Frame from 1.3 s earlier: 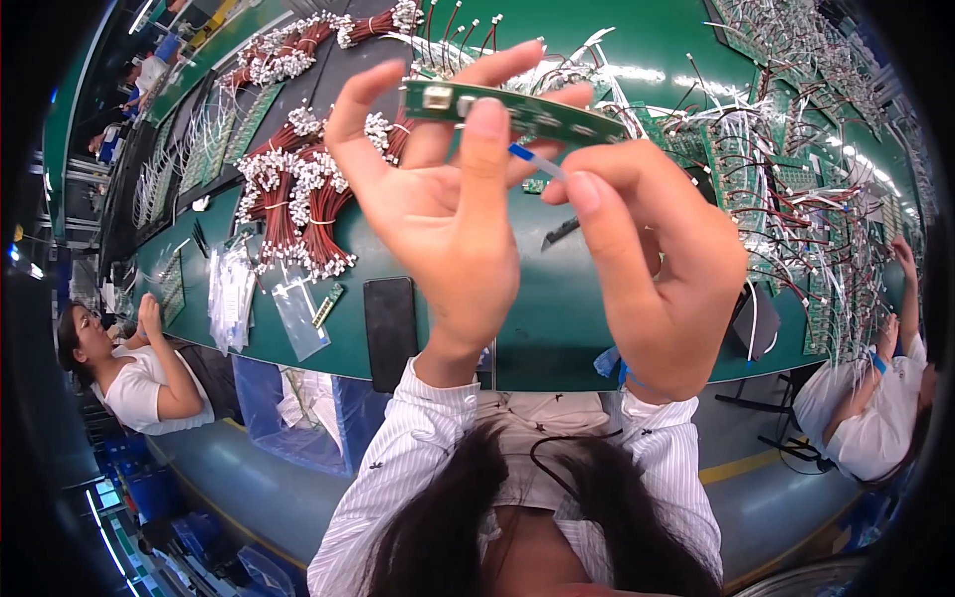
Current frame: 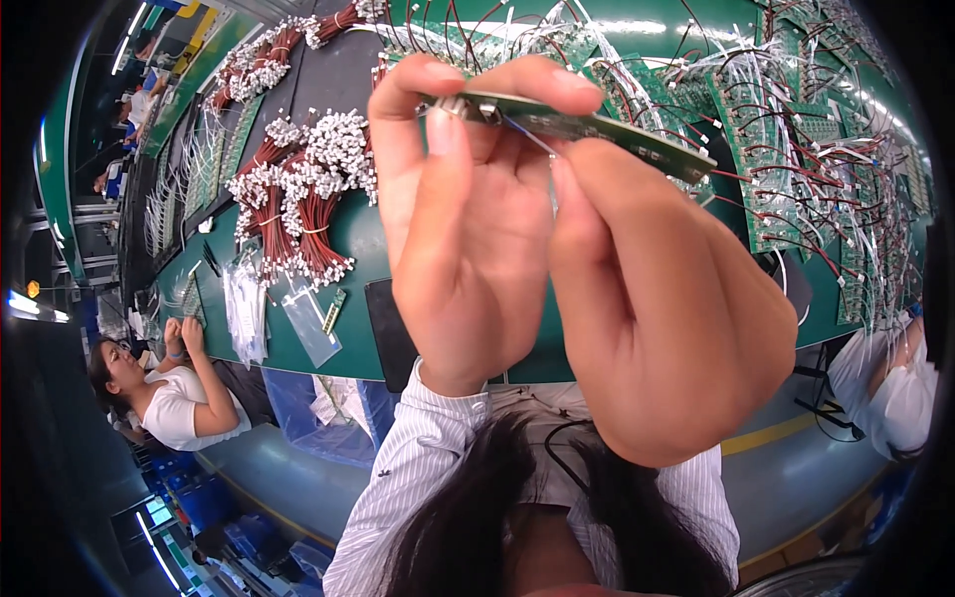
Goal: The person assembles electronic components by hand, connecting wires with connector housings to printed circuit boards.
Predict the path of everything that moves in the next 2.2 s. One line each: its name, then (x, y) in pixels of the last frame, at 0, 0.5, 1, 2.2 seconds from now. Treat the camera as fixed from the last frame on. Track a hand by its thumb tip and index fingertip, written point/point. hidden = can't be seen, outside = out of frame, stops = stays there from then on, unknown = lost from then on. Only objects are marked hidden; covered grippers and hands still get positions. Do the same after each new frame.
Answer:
white ribbon cable with blue tip: (537, 142) (542, 138) (547, 138) (554, 124)
right hand: (597, 178)/(602, 160) (596, 173)/(594, 154) (588, 173)/(584, 152) (599, 163)/(586, 154)

